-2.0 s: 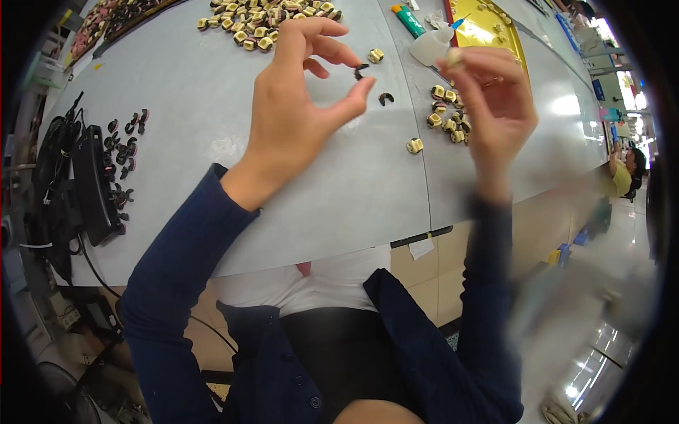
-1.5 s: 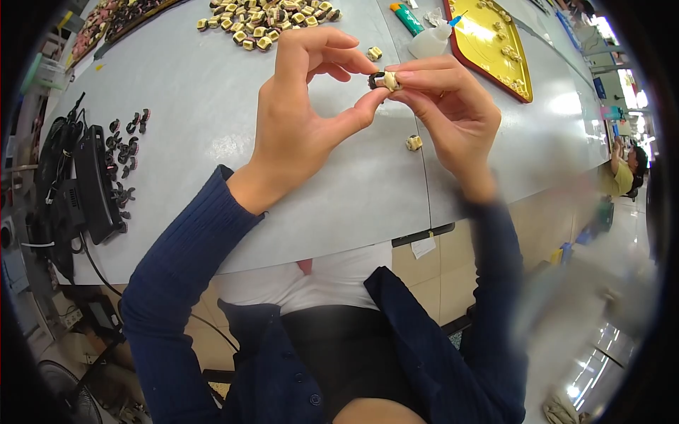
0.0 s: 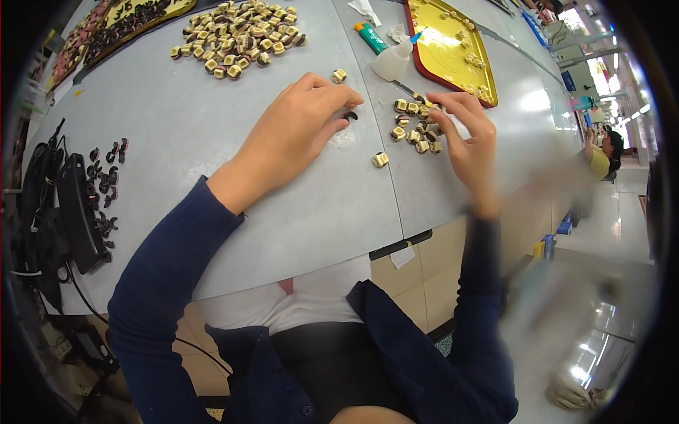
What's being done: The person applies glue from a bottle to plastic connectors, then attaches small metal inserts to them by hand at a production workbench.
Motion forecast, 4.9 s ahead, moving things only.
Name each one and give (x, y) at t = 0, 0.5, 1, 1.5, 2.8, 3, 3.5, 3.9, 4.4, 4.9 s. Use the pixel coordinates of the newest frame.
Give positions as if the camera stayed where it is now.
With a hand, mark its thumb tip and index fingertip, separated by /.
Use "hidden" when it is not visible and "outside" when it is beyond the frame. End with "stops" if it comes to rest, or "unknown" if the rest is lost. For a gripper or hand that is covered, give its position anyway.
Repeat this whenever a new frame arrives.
black C-shaped plastic connector: (350, 116) (350, 116) (340, 131) (349, 122) (441, 127) hidden hidden hidden hidden hidden
small gold metal insert: hidden hidden (473, 43) (403, 101) (442, 125) hidden hidden hidden hidden hidden
small bunch of assembled gold and black pieces: (417, 124) (417, 124) (417, 124) (417, 124) (417, 124) (417, 124) (411, 128) (410, 140) (335, 114) hidden
left hand: (343, 126)/(357, 103) (338, 127)/(346, 109) (330, 140)/(346, 115) (340, 133)/(351, 88) (339, 106)/(343, 88) (339, 108)/(345, 94) (330, 113)/(341, 105) (330, 109)/(339, 102) (279, 68)/(287, 60) (189, 61)/(187, 56)
right hand: (440, 114)/(434, 96) (470, 54)/(474, 53) (474, 48)/(474, 40) (410, 105)/(407, 87) (451, 119)/(446, 105) (439, 119)/(435, 101) (392, 143)/(397, 102) (380, 157)/(388, 104) (304, 135)/(338, 69) (232, 67)/(283, 4)

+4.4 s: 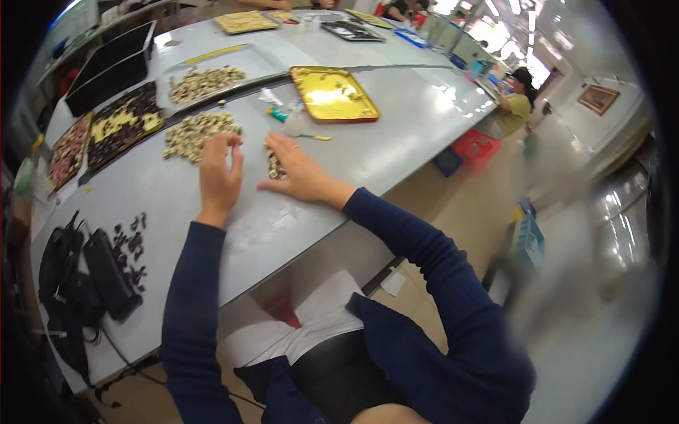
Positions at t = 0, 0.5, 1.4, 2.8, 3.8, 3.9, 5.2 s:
left hand: (236, 147)/(240, 141) (184, 153)/(182, 149) (182, 177)/(186, 176) (425, 285)/(438, 242) (259, 284)/(254, 286) (258, 278)/(252, 278) (211, 261)/(198, 247)
right hand: (263, 188)/(269, 140) (204, 159)/(224, 109) (240, 120)/(235, 112) (242, 126)/(242, 122) (250, 115)/(251, 109) (254, 114)/(256, 108) (280, 285)/(278, 278)

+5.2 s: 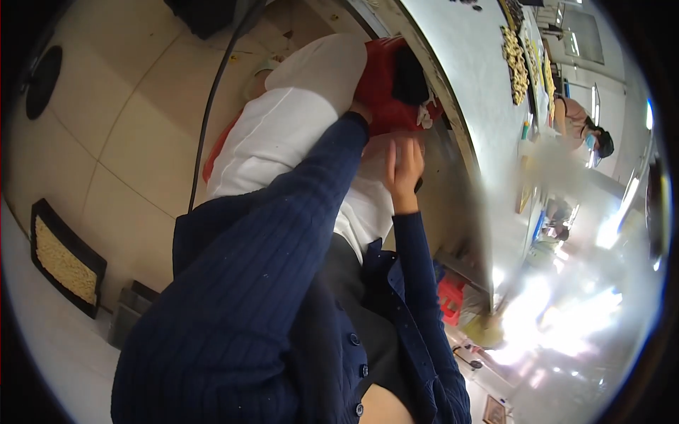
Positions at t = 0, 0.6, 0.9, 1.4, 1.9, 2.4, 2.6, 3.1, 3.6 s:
left hand: (402, 60)/(413, 47) (400, 54)/(401, 27) (366, 105)/(363, 97) (374, 94)/(367, 88) (363, 120)/(353, 113) (328, 113)/(323, 102) (322, 100)/(321, 88) (290, 66)/(296, 55) (300, 71)/(310, 62)
right hand: (394, 144)/(397, 140) (406, 88)/(412, 93) (428, 122)/(434, 130) (406, 151)/(413, 152) (409, 140)/(403, 154) (406, 158)/(412, 164) (408, 183)/(418, 181) (357, 270)/(365, 269) (355, 315)/(354, 310)

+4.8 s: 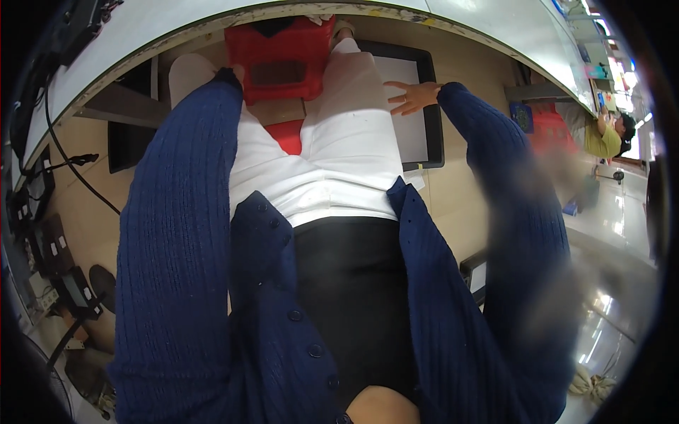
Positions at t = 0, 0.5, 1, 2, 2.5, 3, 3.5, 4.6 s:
left hand: (242, 85)/(246, 83) (238, 80)/(240, 80) (270, 74)/(282, 60) unknown
right hand: (414, 98)/(405, 117) (417, 113)/(397, 113) (431, 123)/(415, 129) outside outside outside outside outside

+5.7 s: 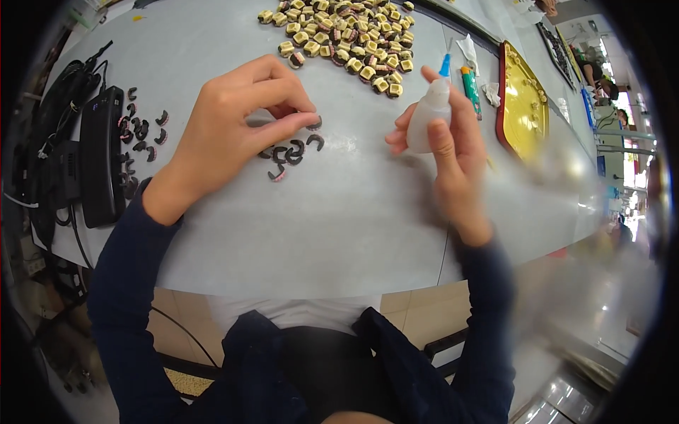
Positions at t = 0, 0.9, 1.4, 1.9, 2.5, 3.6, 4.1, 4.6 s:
translucent glue bottle with blue nozzle: (430, 119) (461, 156) (445, 164) (443, 166) (449, 162) (449, 159) (450, 158) (462, 153)
black C-shaped plastic connector: (314, 123) (369, 208) stops
left hand: (294, 122)/(308, 106) (362, 225)/(369, 170) (363, 230)/(371, 175) (363, 232)/(370, 175) (366, 234)/(370, 175) (365, 233)/(363, 171) stops
right hand: (433, 121)/(424, 80) (499, 155)/(452, 109) (482, 165)/(442, 124) (481, 166)/(440, 126) (485, 161)/(444, 127) (482, 161)/(444, 123) (484, 161)/(445, 123) (487, 155)/(449, 122)

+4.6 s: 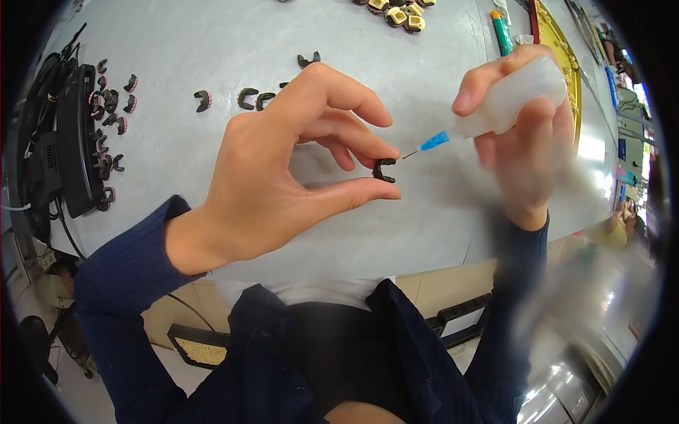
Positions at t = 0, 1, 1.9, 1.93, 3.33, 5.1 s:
translucent glue bottle with blue nozzle: (513, 100) (496, 38) stops
black C-shaped plastic connector: (383, 170) (376, 167) (377, 135) (377, 135) (405, 148) (400, 95)
small gold metal insert: hidden hidden (482, 133) (470, 136) (414, 155) (402, 91)
black C-shaped plastic connector: (309, 60) (309, 60) (309, 60) (309, 60) (309, 60) (299, 40)
left hand: (379, 195)/(374, 115) (367, 184)/(360, 124) (374, 154)/(356, 99) (375, 154)/(358, 101) (383, 162)/(409, 111) (297, 50)/(313, 22)
right hand: (549, 106)/(488, 63) (576, 109)/(577, 100) (486, 148)/(483, 121) (479, 151)/(475, 122) (421, 163)/(404, 107) (521, 65)/(549, 53)

